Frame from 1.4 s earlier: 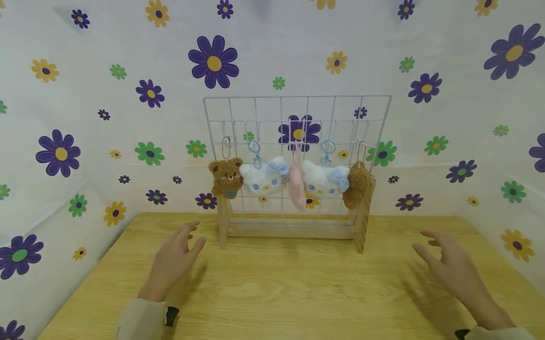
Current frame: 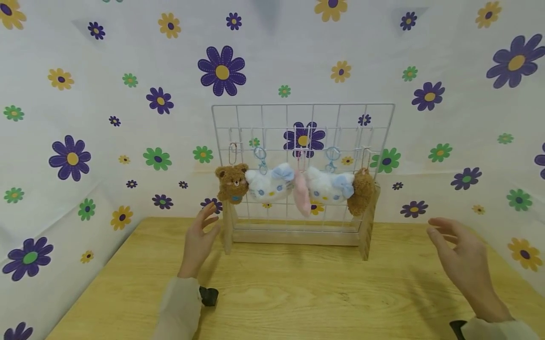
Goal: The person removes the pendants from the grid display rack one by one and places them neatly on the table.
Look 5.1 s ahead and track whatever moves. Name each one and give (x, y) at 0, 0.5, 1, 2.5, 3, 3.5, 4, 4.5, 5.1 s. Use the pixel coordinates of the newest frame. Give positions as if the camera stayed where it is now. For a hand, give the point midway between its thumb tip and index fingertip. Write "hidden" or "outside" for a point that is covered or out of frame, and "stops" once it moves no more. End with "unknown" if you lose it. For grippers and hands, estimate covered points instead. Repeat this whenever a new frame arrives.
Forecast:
right hand: (427, 222) (425, 216) (419, 199) (400, 168) (391, 161) (382, 156) (378, 154) (370, 155) (365, 159)

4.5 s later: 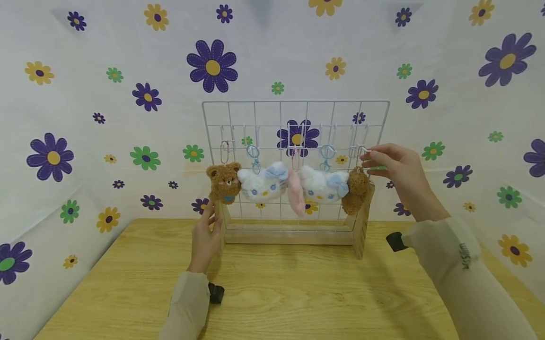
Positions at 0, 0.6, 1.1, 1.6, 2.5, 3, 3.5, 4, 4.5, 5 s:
brown teddy bear plush pendant: (356, 191) (356, 190) (356, 191) (362, 191) (362, 196) (365, 198) (367, 199) (369, 202) (367, 206) (369, 218)
right hand: (365, 153) (359, 157) (357, 159) (361, 159) (359, 164) (361, 165) (365, 165) (368, 167) (368, 175) (369, 185)

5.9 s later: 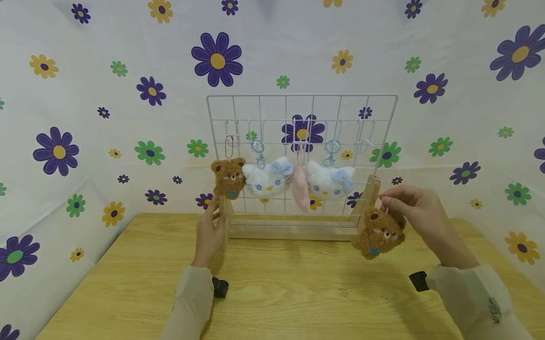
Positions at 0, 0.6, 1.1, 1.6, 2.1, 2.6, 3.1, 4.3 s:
brown teddy bear plush pendant: (380, 233) (383, 242) (386, 247) (390, 254) (391, 264) (396, 276) (394, 279) (382, 288)
right hand: (378, 199) (379, 206) (383, 212) (386, 219) (385, 229) (385, 241) (383, 242) (375, 252)

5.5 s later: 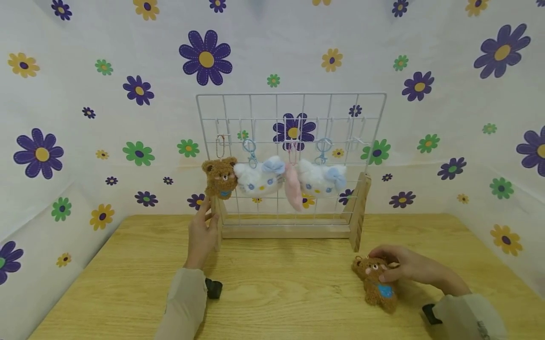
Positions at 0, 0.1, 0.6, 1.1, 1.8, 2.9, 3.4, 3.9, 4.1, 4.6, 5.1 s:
right hand: (370, 261) (371, 255) (374, 216) (368, 202) (359, 188) (350, 167) (342, 161) (338, 156) (336, 153) (329, 151) (326, 150)

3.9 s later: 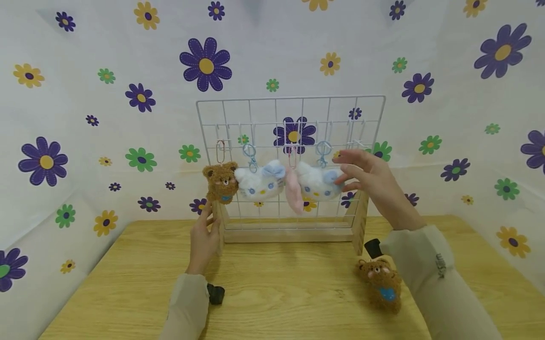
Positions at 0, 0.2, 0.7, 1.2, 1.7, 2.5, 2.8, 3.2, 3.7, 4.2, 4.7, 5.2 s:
white Hello Kitty plush pendant with blue bow: (320, 182) (320, 182) (320, 182) (320, 183) (319, 184) (322, 191) (325, 193) (329, 203) (333, 215) (338, 216) (338, 223) (341, 233)
right hand: (339, 159) (336, 156) (330, 154) (326, 153) (327, 152) (334, 155) (336, 155) (339, 163) (343, 176) (349, 182) (348, 190) (350, 203)

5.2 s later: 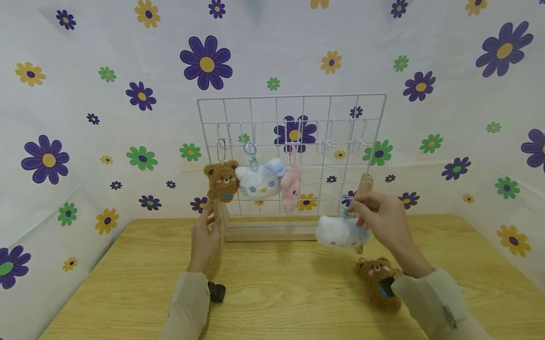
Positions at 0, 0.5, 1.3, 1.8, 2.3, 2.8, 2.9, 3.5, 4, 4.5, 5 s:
white Hello Kitty plush pendant with blue bow: (341, 232) (345, 247) (345, 276) (348, 287) (348, 277) (340, 280) stops
right hand: (350, 202) (353, 216) (353, 246) (353, 252) (343, 247) (334, 253) (336, 249) (344, 224) (340, 207) (334, 193) (327, 183)

